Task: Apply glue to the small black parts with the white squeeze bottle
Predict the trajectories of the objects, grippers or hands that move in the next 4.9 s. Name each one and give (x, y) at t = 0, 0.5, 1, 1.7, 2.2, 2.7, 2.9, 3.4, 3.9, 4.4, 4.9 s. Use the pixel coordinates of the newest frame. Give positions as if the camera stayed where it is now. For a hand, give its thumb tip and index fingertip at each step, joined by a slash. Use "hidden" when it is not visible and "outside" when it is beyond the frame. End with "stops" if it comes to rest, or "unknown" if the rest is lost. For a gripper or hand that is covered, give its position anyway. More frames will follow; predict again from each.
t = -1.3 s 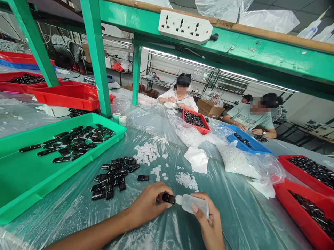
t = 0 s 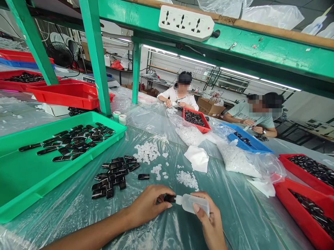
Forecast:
white squeeze bottle: (194, 204) (194, 205) (195, 206) (194, 207) (194, 206) (194, 207) (193, 208) (192, 210) (193, 211) (193, 212) (195, 210)
left hand: (173, 205)/(178, 198) (173, 205)/(177, 198) (172, 205)/(178, 200) (172, 206)/(178, 200) (172, 206)/(176, 200) (172, 206)/(175, 202) (172, 208)/(174, 202) (171, 206)/(171, 202) (172, 207)/(178, 202) (172, 206)/(175, 205) (174, 210)/(174, 204)
right hand: (195, 202)/(192, 198) (195, 203)/(193, 199) (196, 204)/(193, 201) (195, 205)/(192, 201) (194, 205)/(193, 200) (192, 207)/(193, 202) (193, 208)/(192, 202) (190, 211)/(190, 203) (192, 211)/(192, 204) (191, 213)/(191, 205) (194, 209)/(193, 204)

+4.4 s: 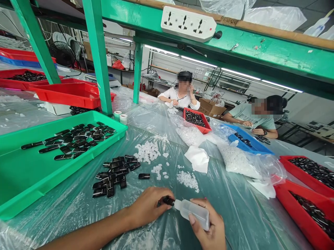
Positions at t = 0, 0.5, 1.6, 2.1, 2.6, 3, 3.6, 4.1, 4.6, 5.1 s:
white squeeze bottle: (193, 212) (196, 210) (197, 204) (209, 189) (215, 191) (219, 193) stops
small black part: (168, 201) (168, 201) (168, 198) (167, 200) (170, 207) (171, 212) (172, 209) (171, 199) (170, 197) (166, 193)
left hand: (172, 206)/(175, 205) (174, 209)/(174, 204) (173, 206)/(175, 201) (173, 204)/(176, 204) (175, 214)/(177, 211) (174, 220)/(178, 219) (176, 218)/(179, 214) (176, 204)/(179, 209) (175, 201)/(176, 212) (175, 197)/(178, 201)
right hand: (191, 213)/(191, 205) (195, 209)/(194, 204) (202, 200)/(194, 196) (211, 195)/(205, 184) unknown

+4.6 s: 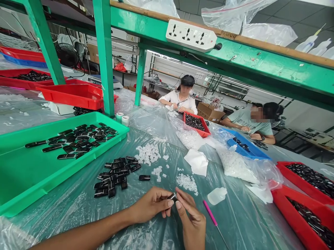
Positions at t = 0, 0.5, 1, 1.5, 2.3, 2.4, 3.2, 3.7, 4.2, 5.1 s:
small black part: (171, 198) (167, 194) (171, 198) (171, 199) (170, 202) (171, 202) (166, 203) hidden hidden hidden
small white plastic insert: (175, 195) (175, 193) (177, 196) (177, 198) (179, 204) (179, 204) hidden hidden hidden hidden
left hand: (176, 202)/(177, 213) (176, 198)/(179, 203) (176, 201)/(176, 209) (176, 204)/(179, 205) (178, 206)/(175, 218) (178, 206)/(176, 218) (176, 205)/(175, 214) (132, 138)/(133, 135) (128, 165)/(132, 157) (131, 172)/(136, 173)
right hand: (178, 202)/(176, 194) (190, 192)/(186, 188) (190, 188)/(185, 187) (189, 186)/(185, 189) (181, 200)/(179, 202) (181, 201)/(177, 199) (178, 198)/(173, 196) (189, 191)/(181, 195) (188, 192)/(179, 197) (185, 192)/(176, 200)

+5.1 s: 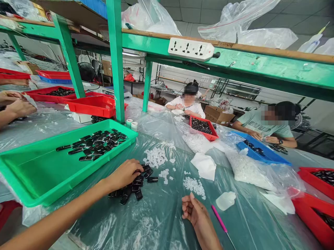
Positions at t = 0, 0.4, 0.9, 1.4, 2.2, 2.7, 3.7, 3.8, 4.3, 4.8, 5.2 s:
white squeeze bottle: (225, 201) (225, 201) (225, 201) (225, 201) (225, 201) (225, 201) (222, 194) (221, 192) (223, 187) (207, 192) (198, 195)
small black part: hidden (140, 172) (163, 171) (158, 170) hidden hidden hidden hidden hidden hidden hidden
small black part: hidden hidden hidden hidden (142, 183) (163, 178) (171, 194) (170, 195) (173, 188) (174, 195) (172, 194)
left hand: (140, 172)/(145, 174) (144, 175)/(145, 175) (164, 165)/(169, 165) (162, 174)/(162, 172) (139, 183)/(143, 182) (164, 178)/(169, 176) (177, 184)/(170, 191) (176, 185)/(170, 191) (177, 191)/(177, 187) (177, 202)/(180, 196) (177, 199)/(180, 192)
right hand: (191, 193)/(182, 200) (189, 193)/(181, 202) (188, 195)/(179, 204) (187, 196)/(179, 205) (184, 197)/(177, 208) (188, 197)/(182, 205) (221, 197)/(221, 192) (220, 196)/(219, 191) (219, 188)/(218, 181) (213, 194)/(206, 195) (200, 196)/(198, 202)

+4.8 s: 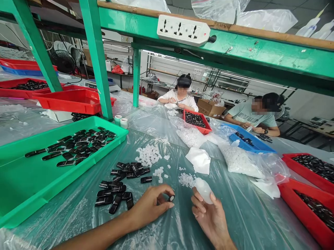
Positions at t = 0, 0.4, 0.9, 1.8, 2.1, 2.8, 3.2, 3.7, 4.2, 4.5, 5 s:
white squeeze bottle: (204, 190) (194, 194) (189, 199) (189, 199) (189, 200) (188, 202) stops
right hand: (210, 193)/(203, 193) (197, 195)/(195, 202) (187, 202)/(186, 195) (188, 200)/(185, 191) (188, 201)/(186, 193) (186, 204)/(184, 195) (187, 204)/(184, 195) (189, 200)/(187, 194) (190, 200)/(187, 193) (189, 202)/(186, 194) (186, 205)/(186, 195)

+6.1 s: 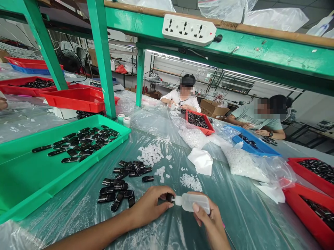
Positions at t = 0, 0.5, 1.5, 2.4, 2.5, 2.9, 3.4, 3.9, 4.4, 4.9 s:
white squeeze bottle: (194, 203) (195, 200) (194, 204) (192, 205) (193, 204) (199, 196) (223, 182) (219, 188) stops
small black part: (169, 198) (167, 196) (169, 196) (168, 198) (169, 198) (168, 197) (170, 200) (170, 202) (170, 203) (171, 207)
pink-handled pick tool: (224, 226) (224, 226) (224, 226) (224, 226) (224, 226) (224, 226) (224, 226) (224, 226) (215, 213) (211, 208)
left hand: (173, 204)/(178, 200) (174, 204)/(179, 198) (171, 200)/(181, 189) (172, 203)/(181, 195) (174, 203)/(181, 196) (176, 203)/(181, 196) (176, 207)/(182, 196) (176, 207)/(182, 197) (176, 208)/(184, 201) (177, 211)/(187, 206)
right hand: (194, 201)/(189, 195) (198, 197)/(189, 194) (193, 202)/(190, 196) (191, 204)/(189, 197) (193, 202)/(188, 197) (204, 195)/(195, 195) (219, 185)/(220, 177) (216, 188)/(221, 184) (215, 209)/(216, 217) (214, 209)/(213, 206)

